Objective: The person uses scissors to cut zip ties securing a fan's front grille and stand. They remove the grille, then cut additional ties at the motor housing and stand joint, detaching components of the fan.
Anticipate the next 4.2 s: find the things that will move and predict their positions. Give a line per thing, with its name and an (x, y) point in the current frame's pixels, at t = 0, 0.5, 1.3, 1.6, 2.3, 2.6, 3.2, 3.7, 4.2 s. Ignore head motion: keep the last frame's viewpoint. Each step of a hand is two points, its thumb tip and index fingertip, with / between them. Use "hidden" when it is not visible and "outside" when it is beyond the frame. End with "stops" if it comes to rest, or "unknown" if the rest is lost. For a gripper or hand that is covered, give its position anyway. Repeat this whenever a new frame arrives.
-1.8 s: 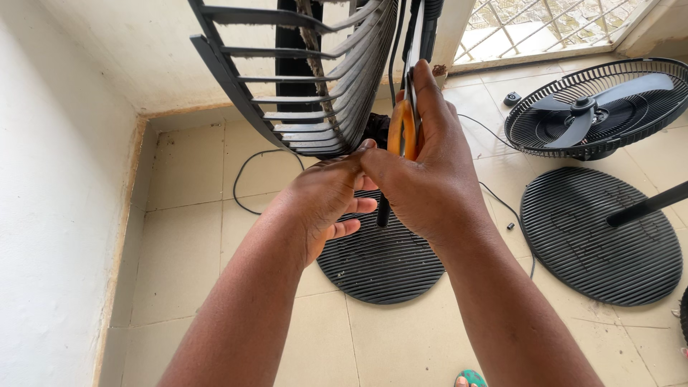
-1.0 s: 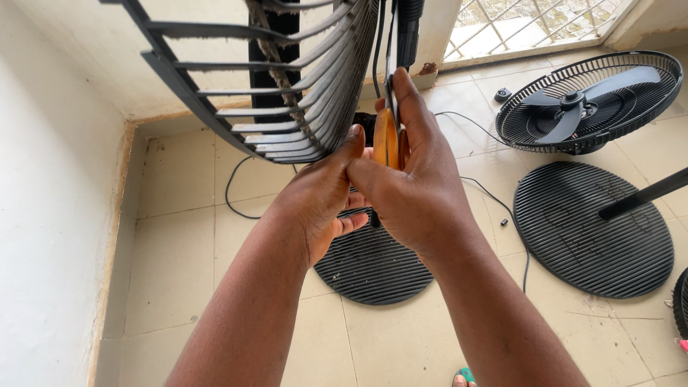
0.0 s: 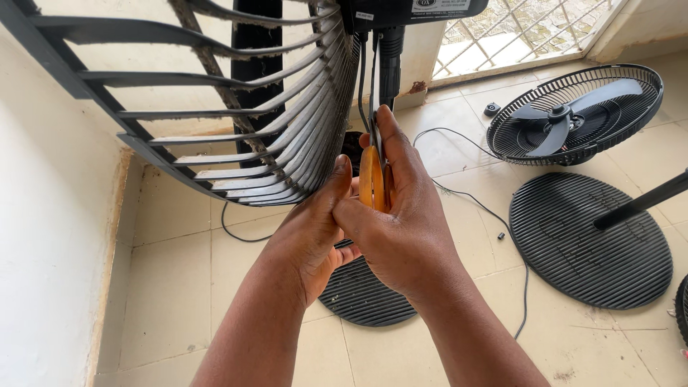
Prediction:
orange-handled scissors: (373, 153) (369, 150) (376, 140) (382, 140) (354, 108) (376, 117) (385, 89) (392, 110) (424, 134)
black pedestal fan with dusty grille: (314, 91) (308, 95) (348, 54) outside outside outside outside outside (367, 8)
left hand: (345, 152)/(369, 182) (338, 153)/(360, 179) (331, 186)/(304, 144) (321, 112)/(215, 25) (238, 140)/(211, 124) (322, 156)/(304, 135) (346, 149)/(358, 140) (344, 136)/(360, 128) (350, 142)/(367, 132)
right hand: (347, 208)/(392, 118) (344, 204)/(390, 116) (340, 192)/(394, 108) (358, 169)/(399, 114) (322, 157)/(355, 103) (360, 137)/(378, 110) (377, 102)/(377, 88) (367, 140)/(395, 73) (444, 115)/(435, 100)

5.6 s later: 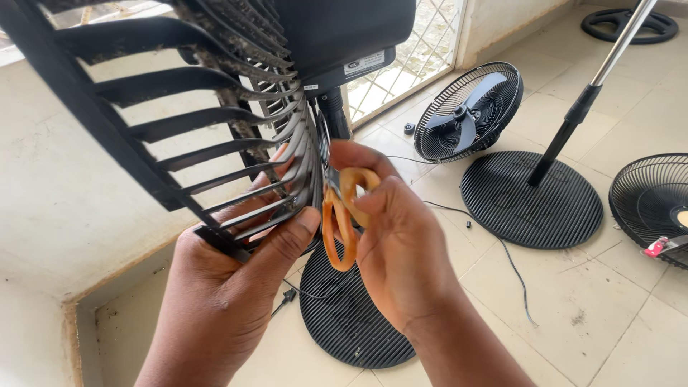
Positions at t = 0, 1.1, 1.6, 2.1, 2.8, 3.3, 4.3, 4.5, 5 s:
orange-handled scissors: (340, 199) (360, 185) (360, 195) (363, 181) (316, 178) (330, 171) (364, 321) (408, 343) (466, 378)
black pedestal fan with dusty grille: (290, 108) (299, 113) (297, 114) (294, 110) (288, 112) (290, 105) (290, 193) stops
left hand: (307, 224)/(315, 198) (318, 232)/(318, 204) (327, 238)/(332, 218) (314, 239)/(313, 201) (309, 234)/(314, 208) (308, 233)/(305, 194) (352, 333)/(353, 324) (392, 333)/(422, 351) (468, 376)/(477, 381)
right hand: (363, 205)/(337, 157) (352, 201)/(344, 171) (365, 170)/(365, 151) (381, 168)/(364, 168) (333, 178)/(312, 189) (336, 196)/(338, 175) (377, 296)/(365, 322) (417, 328)/(409, 345) (471, 367)/(470, 375)

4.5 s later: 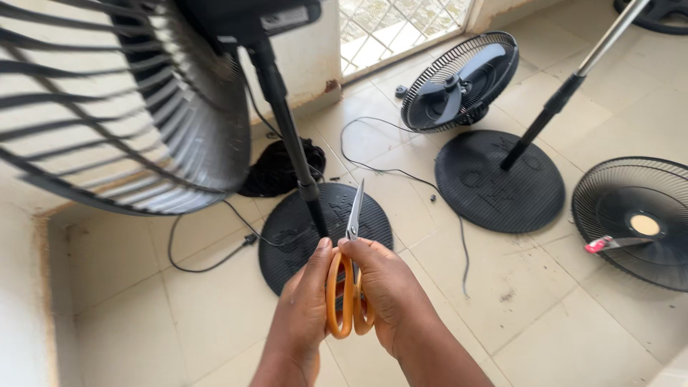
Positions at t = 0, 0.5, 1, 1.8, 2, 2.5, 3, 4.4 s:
orange-handled scissors: (348, 263) (403, 308) (444, 352) (440, 356) stops
black pedestal fan with dusty grille: (220, 81) (220, 81) (220, 81) (220, 81) (220, 81) (256, 100) (138, 87) (62, 315)
left hand: (321, 239)/(352, 264) (399, 299)/(407, 306) (436, 330)/(431, 329) (371, 256)/(370, 251) (299, 192)/(269, 209) (260, 205)/(227, 185) (206, 242)/(135, 230) (166, 352)/(151, 358)
right hand: (348, 238)/(339, 255) (404, 294)/(403, 301) (446, 343)/(442, 343) (420, 288)/(424, 284) (361, 222)/(362, 214) (280, 146)/(289, 121) (255, 151)/(262, 129) (252, 330)/(252, 312)

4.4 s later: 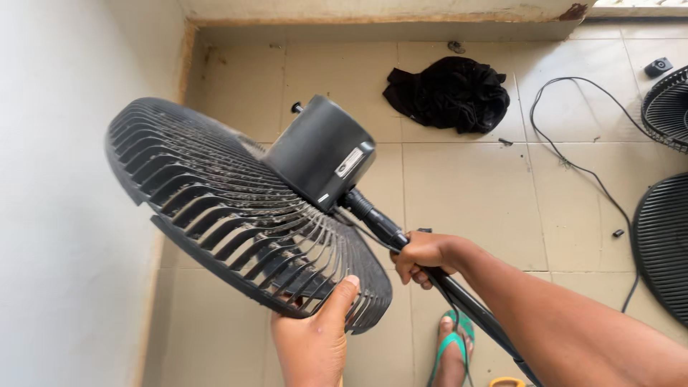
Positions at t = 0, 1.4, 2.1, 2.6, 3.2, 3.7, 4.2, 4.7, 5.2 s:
black pedestal fan with dusty grille: (306, 215) (310, 199) (304, 216) (296, 216) (294, 216) (284, 213) (267, 232) (286, 243) (285, 242)
left hand: (348, 283)/(322, 271) (361, 193)/(342, 203) (366, 231)/(328, 228) (357, 256)/(327, 245) (334, 237)/(323, 222) (322, 200)/(323, 200) (311, 234)/(325, 206) (327, 239)/(329, 231) (328, 239)/(328, 231)
right hand: (402, 282)/(411, 264) (335, 207)/(345, 211) (331, 214)/(341, 224) (321, 208)/(337, 225) (329, 215)/(335, 233) (313, 219)/(320, 231) (309, 242)/(310, 249) (347, 245)/(346, 234) (418, 248)/(423, 265)

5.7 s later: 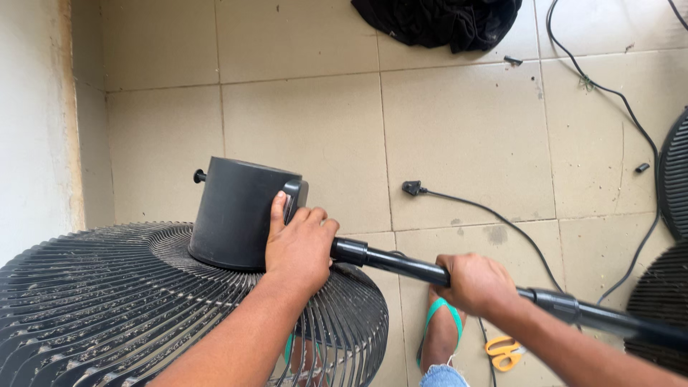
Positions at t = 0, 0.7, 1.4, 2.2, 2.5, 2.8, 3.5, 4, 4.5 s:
orange-handled scissors: (510, 350) (510, 350) (510, 350) (510, 350) (510, 350) (510, 350) (524, 369) (509, 364) (578, 324)
black pedestal fan with dusty grille: (258, 269) (256, 270) (264, 251) (249, 267) (313, 281) (359, 297) (452, 373) (474, 384) (418, 383)
left hand: (325, 257)/(332, 232) (315, 240)/(319, 218) (361, 262)/(340, 241) (346, 348)/(359, 289) (445, 366)/(450, 315) outside/(501, 349) outside/(535, 361) (522, 381)/(531, 330) outside/(515, 327)
right hand: (442, 293)/(446, 285) (448, 221)/(441, 209) (466, 206)/(489, 195) (374, 260)/(357, 255) (437, 276)/(421, 265) (486, 289)/(477, 287) (508, 370)/(527, 380) (503, 372)/outside (567, 386)/(593, 356)

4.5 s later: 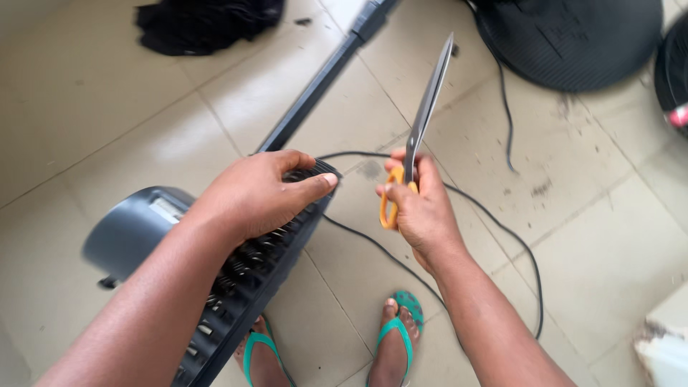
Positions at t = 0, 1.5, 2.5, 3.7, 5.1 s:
orange-handled scissors: (412, 156) (239, 177) (263, 184) (220, 178) (279, 264)
black pedestal fan with dusty grille: (237, 242) (205, 226) (198, 224) (218, 216) (214, 218)
left hand: (333, 183)/(306, 163) (201, 207)/(193, 197) (193, 206)/(188, 198) (221, 195)/(209, 186) (252, 106)/(247, 139)
right hand: (390, 189)/(394, 156) (232, 185)/(244, 163) (224, 199)/(265, 164) (217, 202)/(206, 156) (274, 287)/(281, 242)

